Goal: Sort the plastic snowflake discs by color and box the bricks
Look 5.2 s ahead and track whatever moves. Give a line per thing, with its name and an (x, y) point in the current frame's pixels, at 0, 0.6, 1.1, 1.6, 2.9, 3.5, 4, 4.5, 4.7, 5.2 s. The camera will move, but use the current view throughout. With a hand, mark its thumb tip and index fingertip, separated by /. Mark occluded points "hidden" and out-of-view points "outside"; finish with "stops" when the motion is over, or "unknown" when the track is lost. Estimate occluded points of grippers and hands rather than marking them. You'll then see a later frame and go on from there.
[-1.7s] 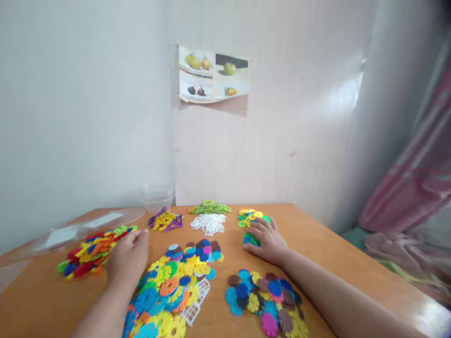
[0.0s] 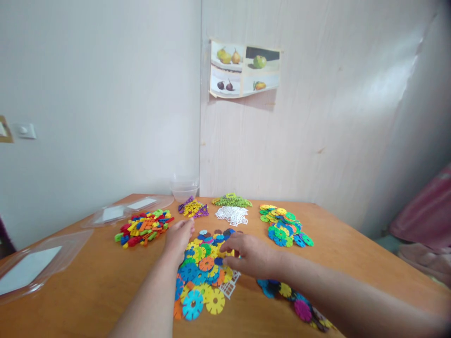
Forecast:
orange snowflake disc: (206, 264) (228, 241) (241, 226) hidden hidden hidden hidden hidden hidden hidden
right hand: (227, 261)/(221, 253) (207, 265)/(213, 265) (247, 220)/(252, 230) unknown

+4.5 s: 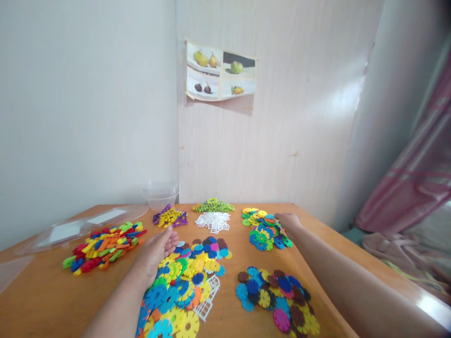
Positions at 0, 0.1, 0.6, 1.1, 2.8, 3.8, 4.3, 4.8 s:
blue snowflake disc: hidden hidden (156, 295) (156, 295) (156, 295) (156, 295) (158, 290) (234, 222)
left hand: (173, 226)/(177, 234) (173, 226)/(177, 234) (170, 224)/(177, 234) (168, 223)/(178, 233) (170, 226)/(177, 234) (161, 222)/(178, 231) (162, 222)/(178, 232) (165, 223)/(178, 231)
right hand: (275, 214)/(277, 220) (275, 216)/(278, 221) (239, 229)/(243, 235) (182, 315)/(179, 294) (269, 206)/(271, 206) (172, 294)/(171, 282) (169, 290)/(170, 289) (239, 221)/(242, 226)

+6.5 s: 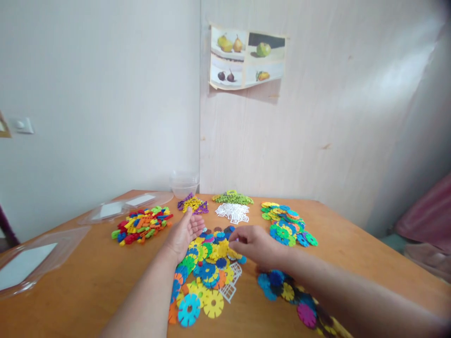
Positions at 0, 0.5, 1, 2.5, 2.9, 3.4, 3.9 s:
blue snowflake disc: (207, 270) (210, 270) (213, 257) hidden hidden hidden hidden
right hand: (233, 245)/(232, 246) (209, 278)/(209, 269) (217, 255)/(223, 264) (296, 209)/(297, 215) (250, 236)/(251, 240) (218, 275)/(220, 271) (252, 225)/(255, 233)

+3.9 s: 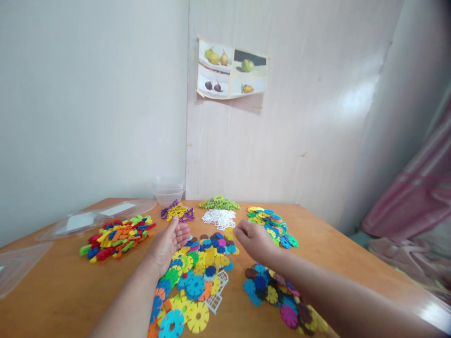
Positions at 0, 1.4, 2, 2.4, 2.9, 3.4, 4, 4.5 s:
turquoise snowflake disc: (195, 285) (195, 285) (195, 285) (198, 278) (250, 224) hidden hidden hidden
right hand: (238, 231)/(241, 239) (266, 219)/(270, 225) (209, 290)/(205, 279) (203, 287)/(205, 289) (255, 224)/(260, 231) (281, 212)/(285, 217) (281, 213)/(283, 218) (250, 232)/(254, 237)

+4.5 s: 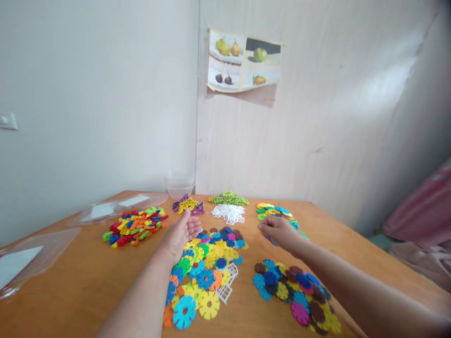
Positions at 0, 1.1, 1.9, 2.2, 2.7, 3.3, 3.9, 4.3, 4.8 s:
small dark blue snowflake disc: (221, 264) (226, 261) (246, 250) (270, 257) hidden hidden (269, 257) stops
small yellow snowflake disc: hidden hidden (234, 279) (234, 279) (234, 279) (246, 266) (275, 265) stops
left hand: (189, 209)/(199, 220) (192, 210)/(200, 220) (191, 209)/(200, 220) (190, 209)/(199, 219) (191, 210)/(199, 219) (191, 210)/(200, 219) (190, 209)/(200, 219) (187, 210)/(196, 218) (173, 208)/(182, 215)
right hand: (260, 227)/(264, 233) (232, 260)/(229, 267) (252, 248)/(253, 253) (274, 252)/(280, 257) (264, 260)/(264, 264) (252, 261)/(254, 265) (289, 238)/(302, 249) (307, 238)/(317, 252) (302, 242)/(310, 255)

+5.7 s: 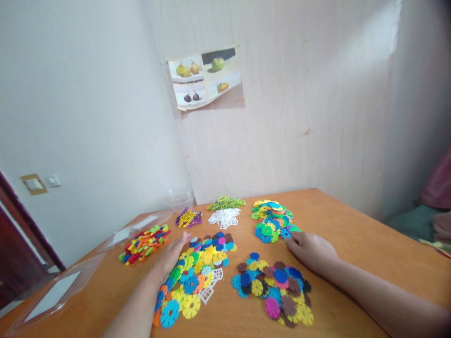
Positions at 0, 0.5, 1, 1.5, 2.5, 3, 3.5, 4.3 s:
small pale blue snowflake disc: hidden (196, 242) (192, 244) (189, 238) (262, 264) (266, 256) stops
small turquoise snowflake disc: hidden hidden hidden hidden hidden hidden (230, 245) (249, 249)
left hand: (186, 233)/(192, 236) (194, 238)/(194, 238) (199, 245)/(196, 241) (191, 236)/(192, 237) (259, 254)/(263, 257) (227, 241)/(230, 239) (229, 248)/(233, 245) (247, 244)/(249, 251)
right hand: (288, 239)/(297, 251) (286, 233)/(293, 245) (286, 226)/(293, 239) (283, 229)/(291, 242) (282, 231)/(294, 244) stops

